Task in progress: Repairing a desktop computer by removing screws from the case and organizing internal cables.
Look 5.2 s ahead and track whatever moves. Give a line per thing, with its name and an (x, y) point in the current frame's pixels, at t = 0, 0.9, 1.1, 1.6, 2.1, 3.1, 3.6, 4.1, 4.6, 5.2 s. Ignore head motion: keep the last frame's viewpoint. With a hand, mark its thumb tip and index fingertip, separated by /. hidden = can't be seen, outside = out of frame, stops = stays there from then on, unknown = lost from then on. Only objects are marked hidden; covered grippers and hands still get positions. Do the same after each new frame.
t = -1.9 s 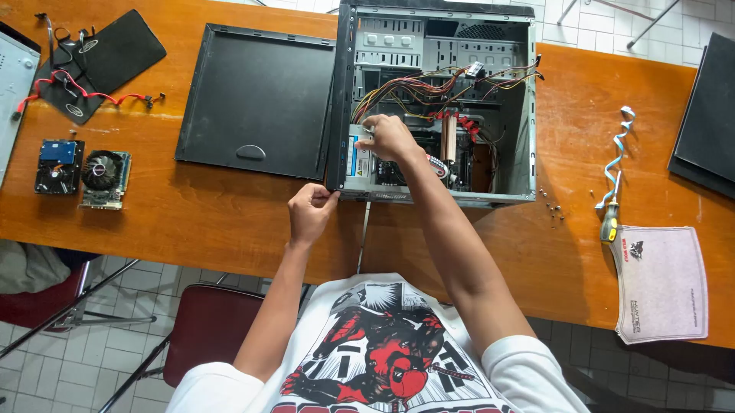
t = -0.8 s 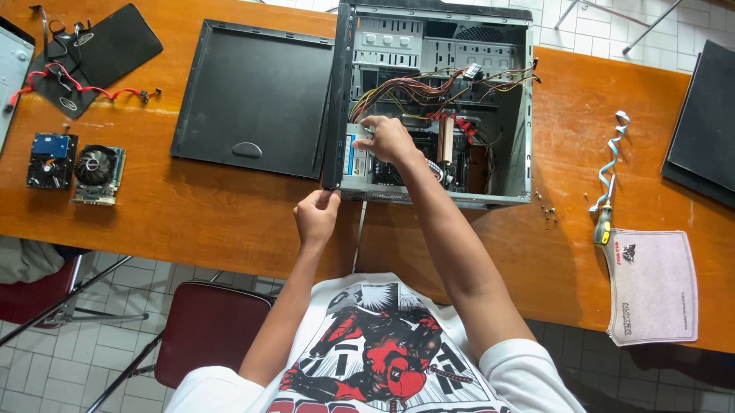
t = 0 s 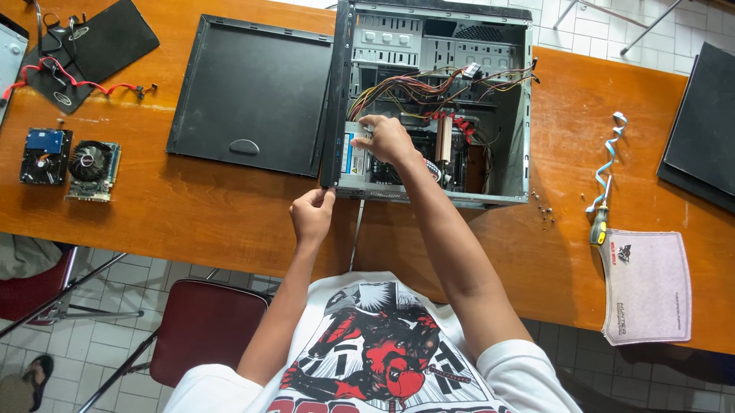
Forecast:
red-handled screwdriver: (430, 168) (430, 167) (431, 166) (430, 166) (430, 165) (431, 164) (434, 148) (461, 247) (478, 249) (478, 256)
left hand: (333, 193)/(333, 193) (332, 193)/(330, 191) (332, 193)/(329, 193) (331, 196)/(337, 191) (334, 194)/(335, 192) (363, 195)/(369, 193) (367, 199)/(366, 203) (376, 128)/(371, 116) (374, 132)/(362, 124) (371, 131)/(362, 125)
right hand: (354, 143)/(358, 123) (354, 141)/(358, 122) (354, 142)/(358, 123) (354, 141)/(358, 122) (355, 141)/(358, 122) (353, 142)/(357, 122) (364, 144)/(367, 122) (407, 236)/(412, 238) (429, 231)/(438, 228) (465, 220)/(467, 216)

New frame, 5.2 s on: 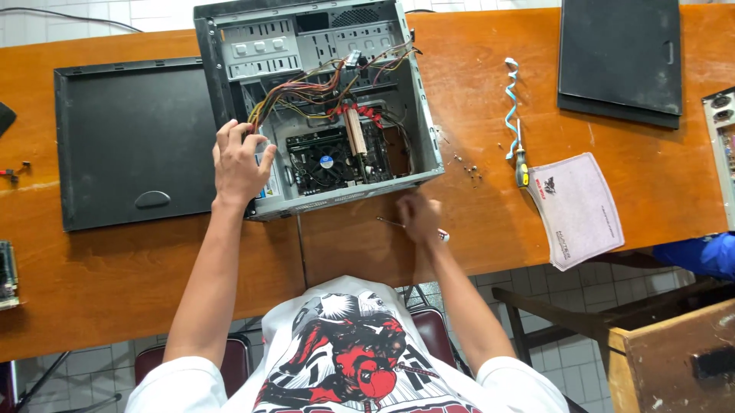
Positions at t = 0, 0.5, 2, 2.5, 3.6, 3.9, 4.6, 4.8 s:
red-handled screwdriver: (427, 232) (427, 232) (427, 232) (427, 232) (345, 253) (338, 254) (325, 261) (324, 259)
small screw: hidden (476, 167) (337, 231) (344, 240) (322, 235) (316, 234) (302, 239) (306, 238)
left hand: (273, 147)/(262, 143) (273, 145)/(264, 140) (336, 231)/(344, 234) (343, 241)/(345, 239) (318, 233)/(320, 229) (311, 232)/(316, 229) (302, 237)/(303, 236) (302, 233)/(305, 234)
right hand: (399, 202)/(400, 198) (477, 171)/(480, 166) (338, 233)/(340, 212) (345, 239)/(342, 217) (348, 259)/(345, 243) (338, 262)/(340, 247) (326, 268)/(328, 252) (326, 264)/(327, 251)

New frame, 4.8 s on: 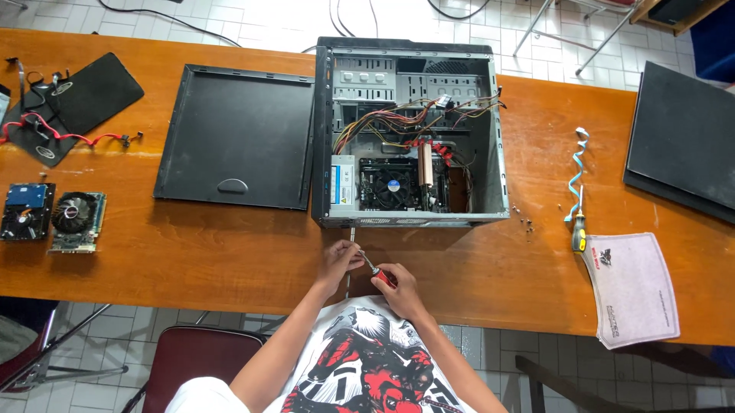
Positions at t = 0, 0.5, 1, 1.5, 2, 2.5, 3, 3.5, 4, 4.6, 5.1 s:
red-handled screwdriver: (378, 273) (376, 278) (368, 276) (371, 280) (366, 277) (356, 270) (351, 273) stops
left hand: (359, 245)/(360, 247) (364, 239)/(367, 241) (351, 240)/(354, 242) (351, 242)/(354, 244) (348, 240)/(351, 240) (350, 230)/(351, 229) (348, 236)/(348, 236) (347, 233)/(347, 232) (351, 241)/(350, 233) stops
right hand: (373, 280)/(377, 268) (378, 263)/(383, 258) (427, 223)/(434, 214) (421, 231)/(430, 223) (364, 277)/(367, 264) (350, 266)/(355, 257) (344, 267)/(348, 260) (344, 263)/(352, 260) (349, 261)/(348, 260) (352, 260)/(353, 258) (342, 266)/(350, 262)

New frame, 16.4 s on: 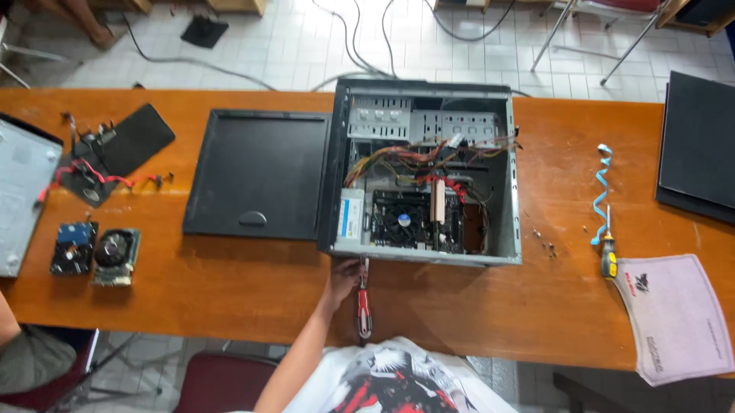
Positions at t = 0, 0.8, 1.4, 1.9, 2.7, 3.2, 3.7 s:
red-handled screwdriver: (363, 302) (365, 296) (373, 296) (374, 300) (404, 290) stops
small screw: hidden hidden hidden hidden (556, 251) (554, 246) (558, 268)
left hand: (368, 268)/(363, 258) (367, 260)/(367, 259) (370, 264)/(363, 250) (364, 267)/(360, 255) (374, 267)/(377, 268) stops

